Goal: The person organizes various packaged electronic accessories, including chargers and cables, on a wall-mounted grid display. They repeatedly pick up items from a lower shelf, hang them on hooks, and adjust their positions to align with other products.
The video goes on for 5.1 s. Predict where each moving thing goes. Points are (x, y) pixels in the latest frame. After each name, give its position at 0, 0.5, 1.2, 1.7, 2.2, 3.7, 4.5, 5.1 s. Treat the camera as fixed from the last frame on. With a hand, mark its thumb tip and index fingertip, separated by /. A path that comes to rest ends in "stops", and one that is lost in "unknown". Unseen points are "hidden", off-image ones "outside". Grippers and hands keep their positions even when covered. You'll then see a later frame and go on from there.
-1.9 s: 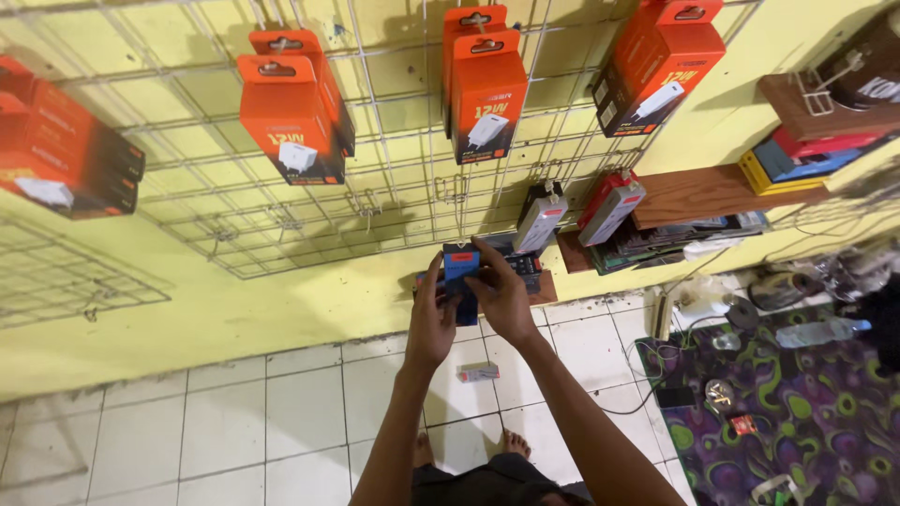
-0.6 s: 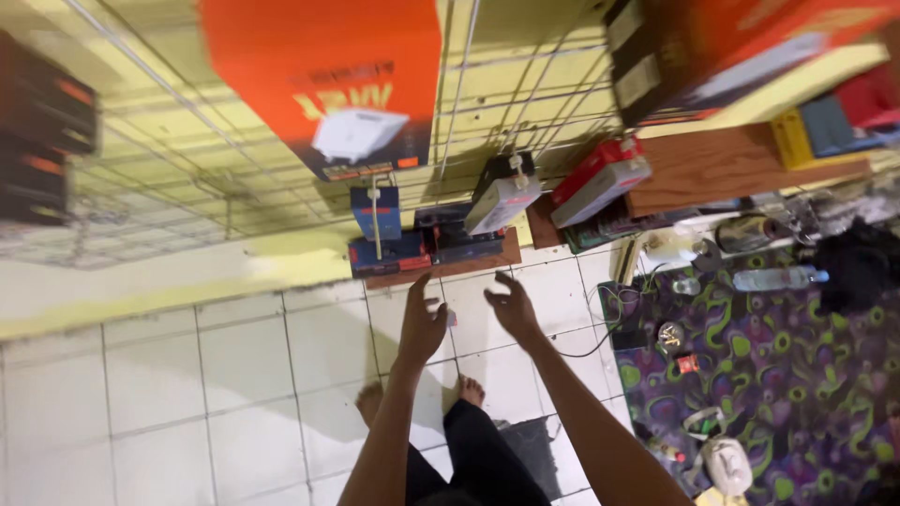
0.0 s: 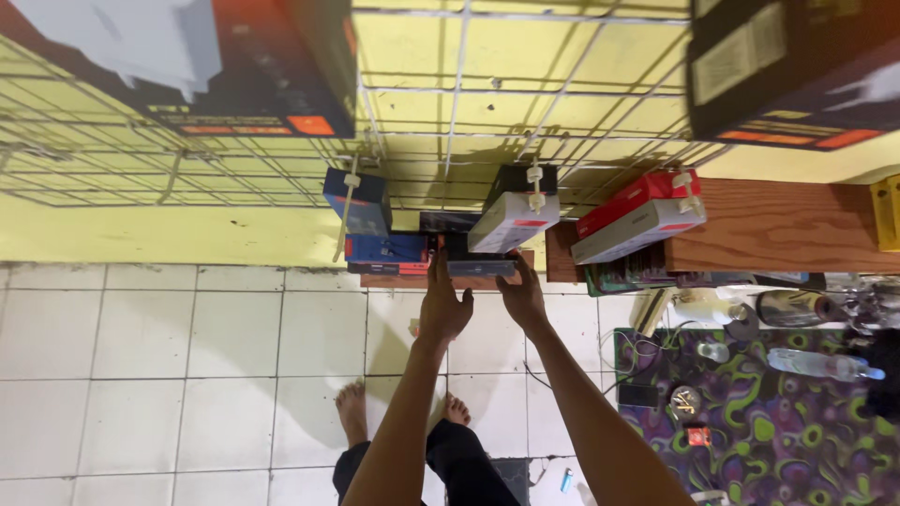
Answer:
black cable box: (480, 264) (475, 352) (329, 416) (342, 289) (338, 241) stops
black cable box: hidden (482, 268) (482, 268) (482, 268) (482, 268) (422, 387) (389, 284) (325, 258)
left hand: (468, 289)/(439, 246) (458, 460)/(429, 397) (351, 408)/(313, 318) (372, 301)/(342, 229) (408, 316)/(383, 281) (395, 440)/(366, 367) (381, 325)/(362, 262) (444, 328)/(415, 287)
right hand: (496, 276)/(510, 250) (492, 353)/(523, 324) (388, 377)/(417, 315) (388, 271)/(410, 221) (457, 308)/(481, 283) (438, 416)/(455, 358) (408, 303)/(426, 254) (475, 317)/(498, 291)

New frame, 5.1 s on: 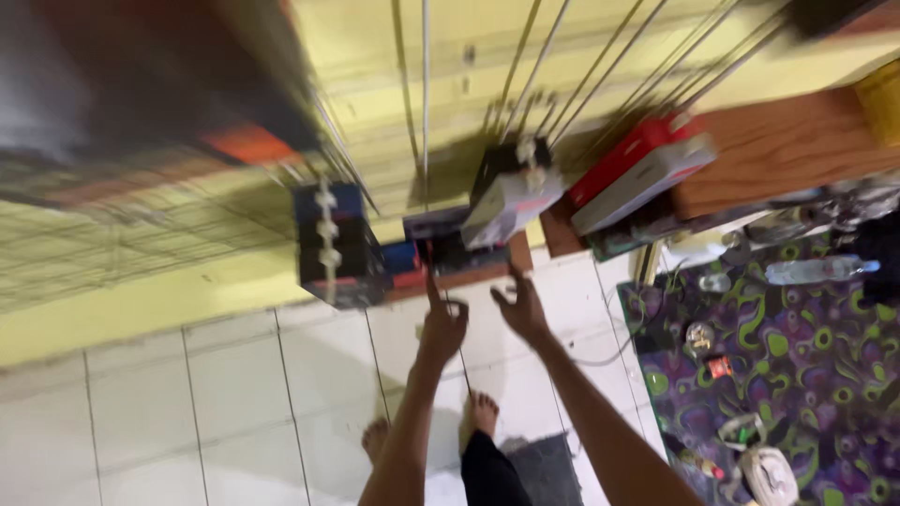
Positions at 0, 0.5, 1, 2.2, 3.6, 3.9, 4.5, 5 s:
black cable box: (468, 254) (467, 240) (532, 451) (44, 359) (138, 272) stops
blue cable box: hidden hidden (478, 252) (478, 252) (478, 252) (454, 247) (462, 443) outside
left hand: (464, 308)/(424, 272) (460, 277)/(423, 246) (504, 441)/(460, 400) (238, 284)/(189, 224) (462, 306)/(419, 277) (460, 292)/(419, 263) (452, 428)/(399, 383) (249, 407)/(199, 337)
right hand: (493, 290)/(510, 257) (488, 266)/(508, 239) (539, 390)/(557, 351) (259, 255)/(268, 212) (501, 274)/(516, 252) (489, 262)/(499, 245) (490, 387)/(507, 352) (293, 385)/(289, 321)

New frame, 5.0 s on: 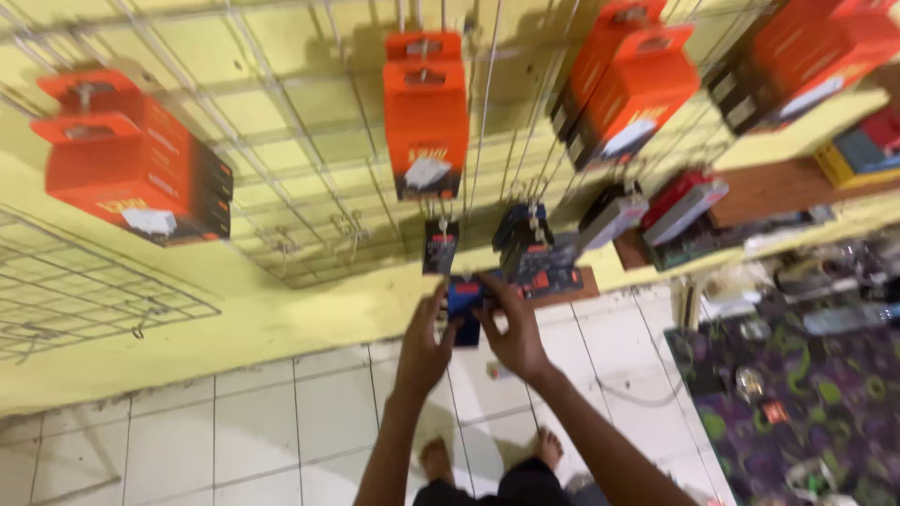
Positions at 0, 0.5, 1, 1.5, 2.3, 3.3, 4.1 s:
blue cable box: (465, 308) (452, 280) (462, 251) (448, 274) stops
blue cable box: (493, 277) (493, 277) (493, 277) (493, 277) (480, 305) (460, 384) (376, 268)
left hand: (455, 321)/(443, 274) (455, 291)/(438, 240) (452, 269)/(424, 259) (471, 351)/(458, 336) (480, 342)/(448, 315) (440, 383)/(424, 347) (369, 273)/(364, 262)
right hand: (476, 311)/(481, 271) (472, 281)/(483, 243) (473, 271)/(489, 251) (525, 366)/(532, 356) (505, 324)/(515, 309) (469, 376)/(470, 324) (390, 273)/(396, 240)

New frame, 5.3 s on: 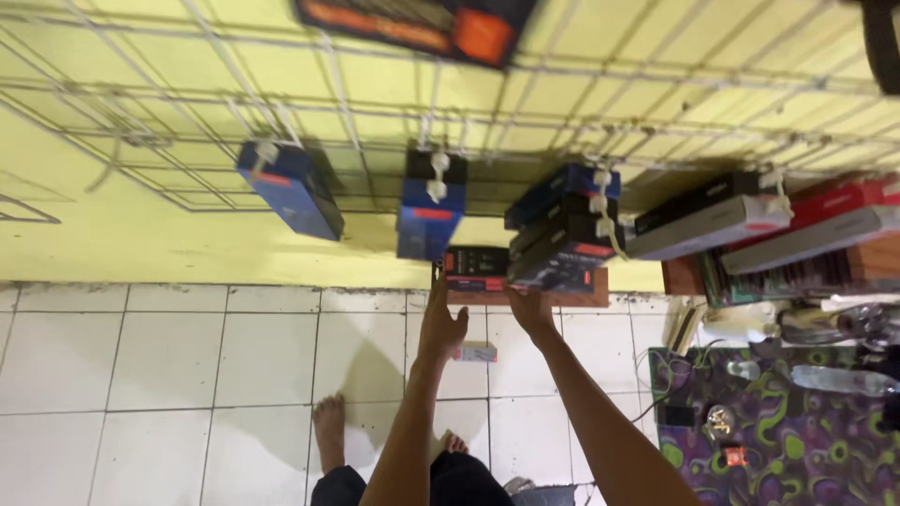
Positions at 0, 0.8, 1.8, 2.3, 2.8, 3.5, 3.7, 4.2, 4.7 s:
black cable box: (478, 263) (452, 400) (348, 209) (357, 233) stops
red cable box: (475, 284) (475, 284) (475, 284) (475, 284) (498, 280) (505, 321) (500, 387) (322, 379) (132, 287)
left hand: (463, 310)/(441, 270) (426, 398)/(412, 346) (336, 222)/(323, 182) (408, 325)/(399, 314) (487, 306)/(467, 274) (484, 361)/(457, 318) (472, 384)/(470, 362) (350, 382)/(330, 308) (245, 320)/(221, 231)
right hand: (497, 286)/(504, 280) (486, 408)/(504, 352) (386, 223)/(405, 187) (493, 382)/(505, 366) (536, 325)/(551, 302) (521, 356)/(536, 318) (483, 427)/(492, 390) (366, 369)/(370, 311) (277, 290)/(293, 229)

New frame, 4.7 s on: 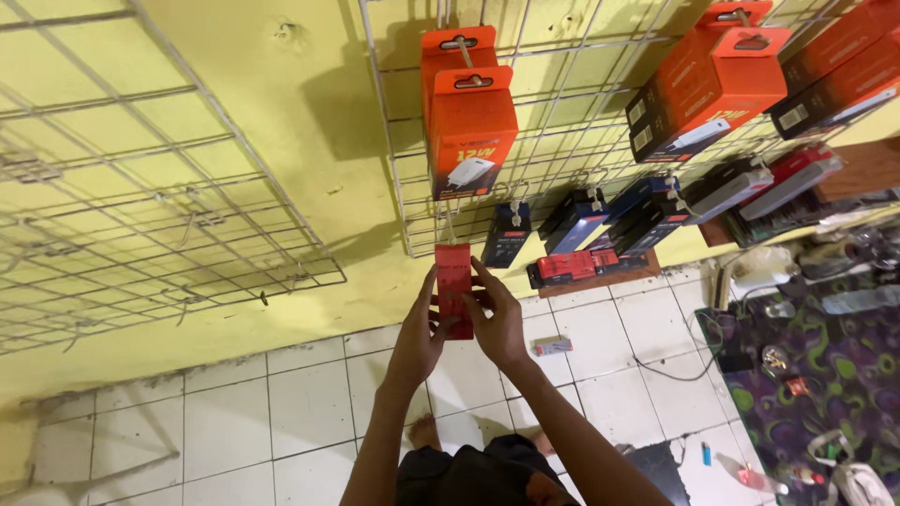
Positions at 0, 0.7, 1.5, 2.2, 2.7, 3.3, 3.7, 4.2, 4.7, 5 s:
red cable box: (454, 290) (459, 235) (493, 257) stops
red cable box: (565, 264) (565, 264) (562, 295) (568, 340) (519, 320) (469, 274) (475, 260) (471, 281) stops
left hand: (452, 320)/(433, 268) (449, 263)/(425, 255) (556, 317)/(536, 293) (579, 387)/(554, 360) (511, 336)/(491, 294) (466, 286)/(448, 241) (467, 271)/(441, 244) (491, 332)/(470, 323) (599, 335)/(586, 309) (610, 316)/(594, 286)
right hand: (469, 298)/(475, 258) (493, 347)/(496, 317) (579, 307)/(587, 294) (579, 346)/(592, 326) (530, 315)/(527, 290) (482, 269)/(485, 240) (490, 292)/(494, 260) (603, 368)/(608, 345) (626, 325)/(638, 313) (615, 291)/(625, 280)

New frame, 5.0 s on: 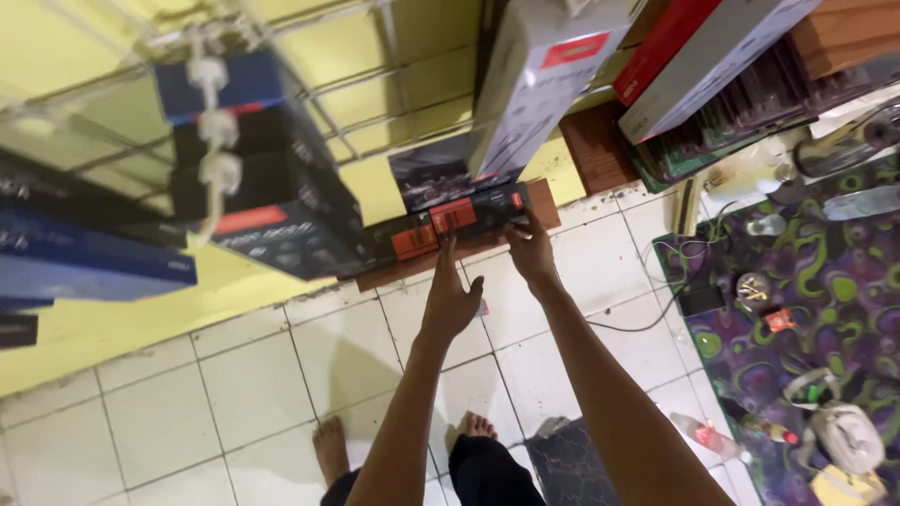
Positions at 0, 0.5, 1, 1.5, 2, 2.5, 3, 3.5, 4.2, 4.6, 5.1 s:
black and red Pioneer earphone box: (478, 212) (479, 209) (488, 207) (541, 249) outside hidden hidden hidden hidden hidden hidden
left hand: (483, 280)/(451, 234) (482, 281)/(464, 239) (479, 284)/(469, 241) (506, 322)/(494, 282) (530, 405)/(530, 386) unknown
right hand: (507, 229)/(525, 207) (503, 225)/(518, 208) (510, 223)/(519, 211) (549, 263)/(565, 251) (712, 475)/(736, 436) unknown

